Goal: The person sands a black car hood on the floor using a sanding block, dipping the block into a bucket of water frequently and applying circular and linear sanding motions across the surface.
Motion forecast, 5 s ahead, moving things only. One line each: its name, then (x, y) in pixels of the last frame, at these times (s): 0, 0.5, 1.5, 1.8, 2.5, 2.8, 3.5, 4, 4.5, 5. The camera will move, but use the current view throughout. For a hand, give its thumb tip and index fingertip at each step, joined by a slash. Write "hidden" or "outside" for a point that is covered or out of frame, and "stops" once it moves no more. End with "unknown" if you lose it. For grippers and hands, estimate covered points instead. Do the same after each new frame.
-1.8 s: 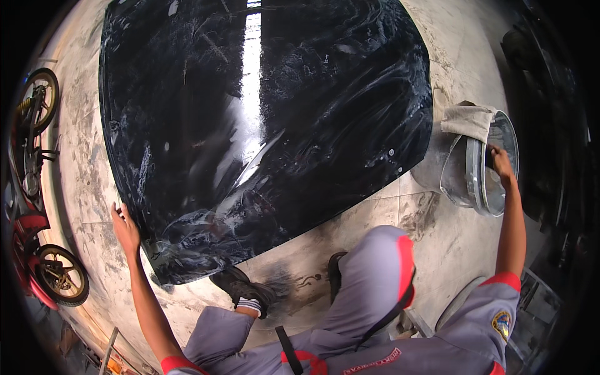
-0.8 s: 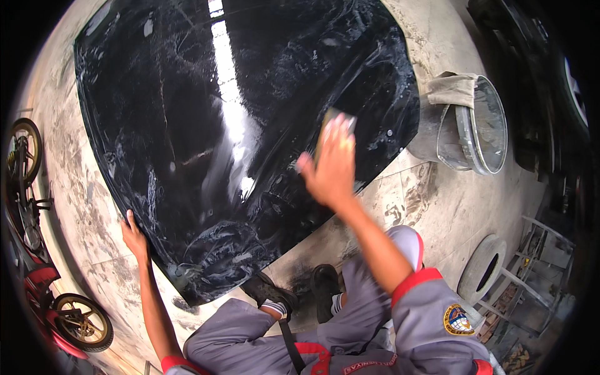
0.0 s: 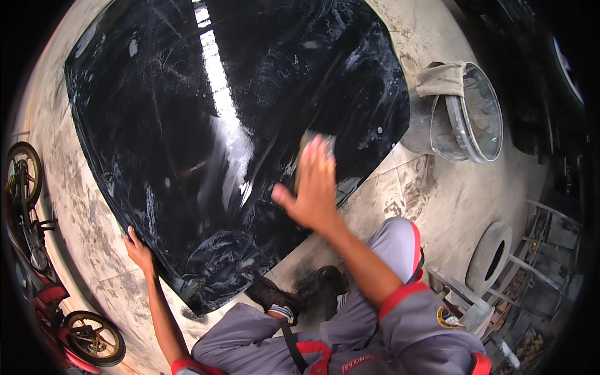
rectangular sanding block: (315, 155) (321, 137) (367, 75) (355, 89) (307, 158) (328, 120) (342, 109) (294, 183) (283, 171) (356, 86)
right hand: (283, 174)/(321, 133) (290, 158)/(328, 114) (322, 93)/(361, 72) (320, 109)/(359, 82) (278, 186)/(309, 136) (291, 150)/(331, 115) (288, 142)/(333, 106) (268, 211)/(299, 160) (266, 200)/(287, 145) (300, 129)/(339, 90)

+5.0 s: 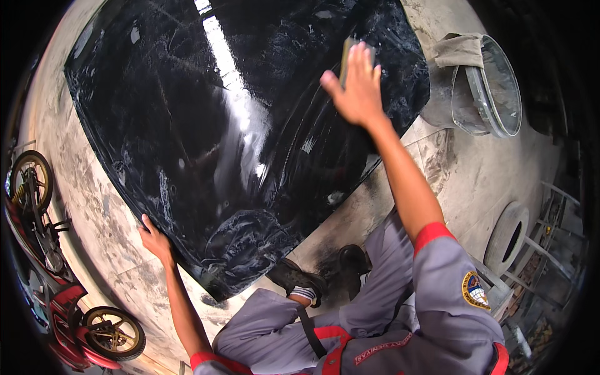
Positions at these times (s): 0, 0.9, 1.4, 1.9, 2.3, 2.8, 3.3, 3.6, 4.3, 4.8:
rectangular sanding block: (356, 61) (321, 119) (323, 166) (360, 91) (358, 77) (388, 62) (376, 110) (390, 61) (408, 89) (411, 86)
left hand: (143, 217)/(149, 229) (142, 220)/(147, 231) (141, 225)/(148, 235) (142, 221)/(148, 231) (141, 224)/(146, 231) (139, 222)/(147, 233) (137, 226)/(143, 237) (138, 223)/(144, 230) (134, 227)/(138, 230) (133, 227)/(138, 233)
right hand: (304, 107)/(339, 66) (294, 167)/(319, 117) (301, 190)/(326, 141) (333, 119)/(366, 84) (330, 103)/(362, 68) (356, 81)/(383, 59) (342, 133)/(375, 102) (352, 75)/(386, 55) (374, 99)/(404, 85) (378, 92)/(410, 82)

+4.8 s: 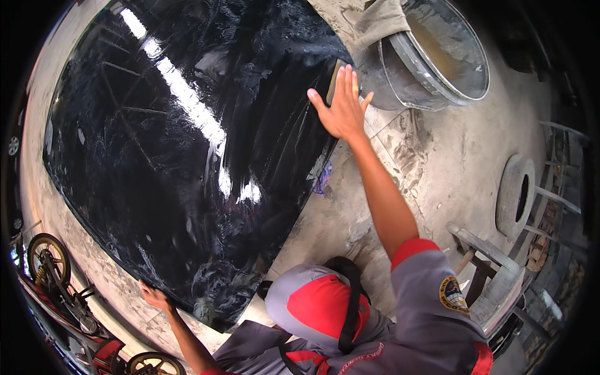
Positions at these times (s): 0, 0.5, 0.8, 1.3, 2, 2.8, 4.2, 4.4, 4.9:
rectangular sanding block: (342, 81) (330, 132) (344, 86) (296, 179) (303, 100) (451, 73) hidden hidden (490, 123)
grey bucket with draped rag: (422, 54) (422, 54) (422, 54) (422, 54) (422, 54) (422, 54) (417, 193) (362, 227) (362, 227)
left hand: (139, 283)/(146, 286) (139, 284)/(149, 289) (137, 284)/(144, 287) (139, 286)/(147, 289) (141, 282)/(151, 286) (158, 285)/(153, 292) (159, 287)/(162, 292) (157, 288)/(161, 293) (142, 274)/(147, 279)
right hand: (304, 104)/(343, 76) (293, 156)/(333, 116) (298, 119)/(338, 86) (272, 208)/(296, 158) (291, 128)/(300, 97) (449, 85)/(440, 62) (433, 124)/(434, 121) (425, 133)/(425, 131) (477, 128)/(481, 98)

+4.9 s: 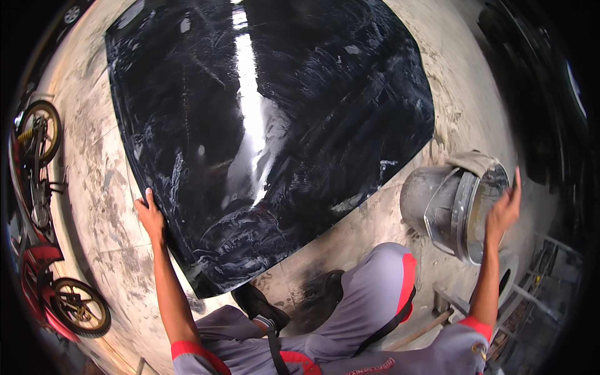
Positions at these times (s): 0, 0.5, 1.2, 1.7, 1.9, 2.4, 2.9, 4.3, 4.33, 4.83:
rectangular sanding block: (514, 186) (392, 108) (336, 157) (299, 197) (386, 129) (356, 174) (337, 194) (419, 148) (408, 150) (307, 194)
left hand: (144, 192)/(143, 202) (146, 193)/(148, 206) (149, 193)/(152, 207) (144, 194)/(149, 205) (152, 190)/(155, 203) (147, 193)/(150, 205) (138, 192)/(143, 205) (151, 189)/(154, 201) (152, 189)/(154, 201) (145, 193)/(148, 204)
right hand: (504, 187)/(513, 168) (373, 113)/(389, 96) (287, 174)/(331, 153) (263, 208)/(305, 178) (329, 138)/(372, 124) (310, 186)/(357, 170) (295, 195)/(343, 179) (379, 136)/(413, 138) (370, 142)/(407, 142) (257, 217)/(301, 184)

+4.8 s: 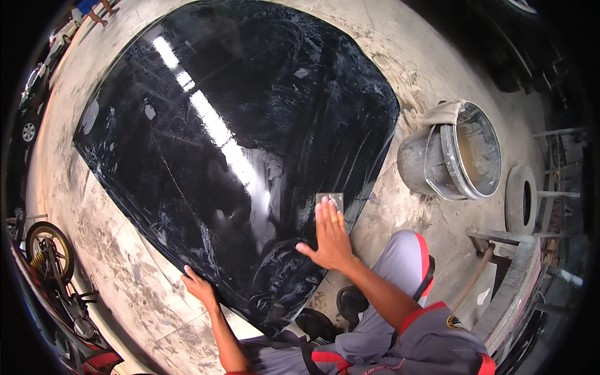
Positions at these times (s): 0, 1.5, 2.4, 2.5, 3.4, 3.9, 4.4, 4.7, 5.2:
rectangular sanding block: (329, 208) (358, 116) (321, 198) (309, 236) (327, 200) (367, 159) (362, 186) (380, 151) (381, 152)
right hand: (296, 245)/(320, 202) (327, 135)/(356, 108) (285, 232)/(313, 193) (282, 273)/(302, 232) (299, 240)/(321, 194) (332, 173)/(364, 148) (321, 205)/(358, 179) (346, 162)/(379, 141) (346, 161)/(381, 142)

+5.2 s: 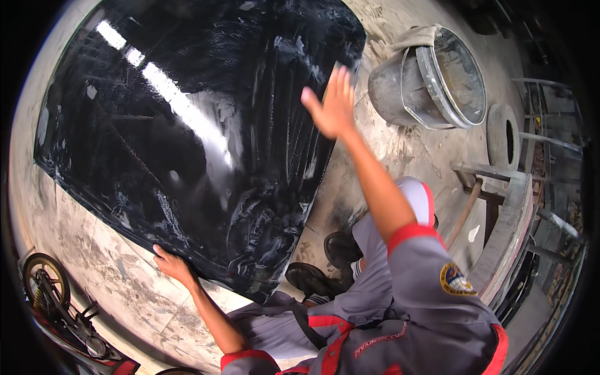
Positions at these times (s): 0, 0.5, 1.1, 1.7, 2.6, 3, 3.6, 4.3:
rectangular sanding block: (341, 81) (316, 122) (313, 42) (304, 181) hidden hidden hidden (358, 64)
grey bucket with draped rag: (427, 79) (427, 79) (427, 79) (427, 79) (418, 82) (420, 111) (412, 160) (412, 160)
left hand: (154, 245)/(165, 254) (154, 253)/(165, 260) (158, 246)/(170, 253) (153, 240)/(163, 249) (151, 246)/(161, 253) (153, 244)/(162, 251) (154, 245)/(165, 251) (156, 239)/(166, 242)
right hand: (302, 94)/(340, 70) (283, 155)/(314, 112) (281, 72)/(309, 39) (287, 215)/(297, 175) (432, 107)/(423, 102) (439, 130)/(428, 126) (408, 172)/(404, 165) (361, 77)/(350, 50)

